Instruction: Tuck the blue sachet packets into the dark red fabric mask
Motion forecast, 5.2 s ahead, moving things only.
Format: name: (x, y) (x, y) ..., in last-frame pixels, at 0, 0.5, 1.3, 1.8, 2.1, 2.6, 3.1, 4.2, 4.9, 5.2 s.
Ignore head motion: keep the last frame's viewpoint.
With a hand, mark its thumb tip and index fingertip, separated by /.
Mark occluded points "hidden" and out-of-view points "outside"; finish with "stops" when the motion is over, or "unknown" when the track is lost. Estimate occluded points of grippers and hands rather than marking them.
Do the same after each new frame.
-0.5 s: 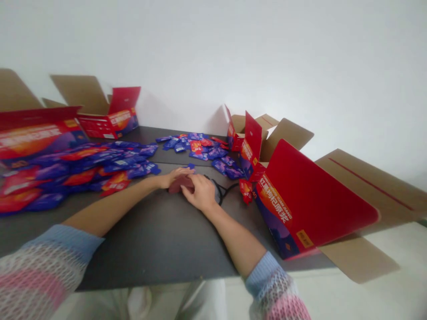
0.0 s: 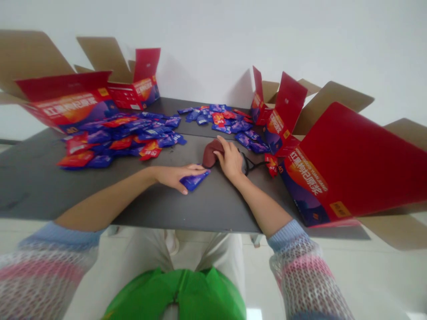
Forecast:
dark red fabric mask: (211, 153) (198, 161) (214, 150) (197, 166) (207, 158) (196, 163) (214, 151) (212, 151) (212, 152) (201, 158)
blue sachet packet: (194, 180) (194, 170) (199, 166) (195, 165) (197, 166) (199, 165) (198, 164) (199, 163) (198, 164) (198, 167)
left hand: (189, 197)/(208, 172) (191, 181)/(206, 161) (193, 178)/(207, 155) (193, 180)/(207, 158) (193, 178)/(200, 139) (196, 178)/(195, 134) (195, 178)/(196, 135) stops
right hand: (216, 151)/(219, 138) (200, 167)/(200, 160) (219, 154)/(215, 149) (203, 173)/(195, 176) (215, 162)/(205, 166) (203, 167)/(192, 170) (220, 156)/(210, 153) (220, 153)/(212, 148) (218, 155)/(209, 151) (208, 162)/(196, 163)

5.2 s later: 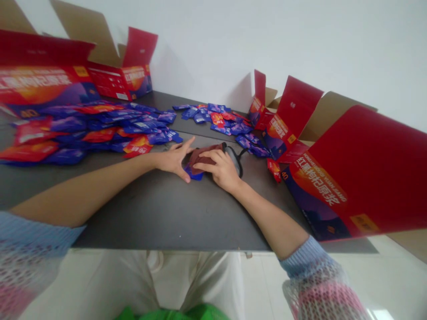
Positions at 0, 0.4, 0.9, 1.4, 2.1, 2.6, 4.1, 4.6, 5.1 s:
dark red fabric mask: (202, 158) (215, 152) (199, 159) (212, 152) (208, 153) (200, 156) (205, 156) (199, 159) (198, 159)
right hand: (208, 164)/(194, 164) (221, 158)/(207, 155) (206, 168)/(189, 165) (216, 161)/(203, 156) (214, 162)/(199, 158) (209, 163)/(192, 161) (211, 163)/(198, 157) (206, 165)/(194, 157) (204, 168)/(192, 161)

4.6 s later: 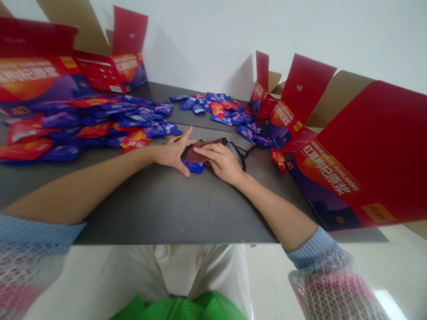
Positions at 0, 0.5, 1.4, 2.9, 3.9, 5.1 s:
dark red fabric mask: (199, 152) (199, 152) (208, 146) (196, 154) (206, 148) (208, 147)
right hand: (206, 157)/(194, 150) (204, 161)/(192, 154) (214, 153)/(205, 146) (200, 167)/(186, 169) (211, 155)/(200, 152) (212, 150)/(211, 142)

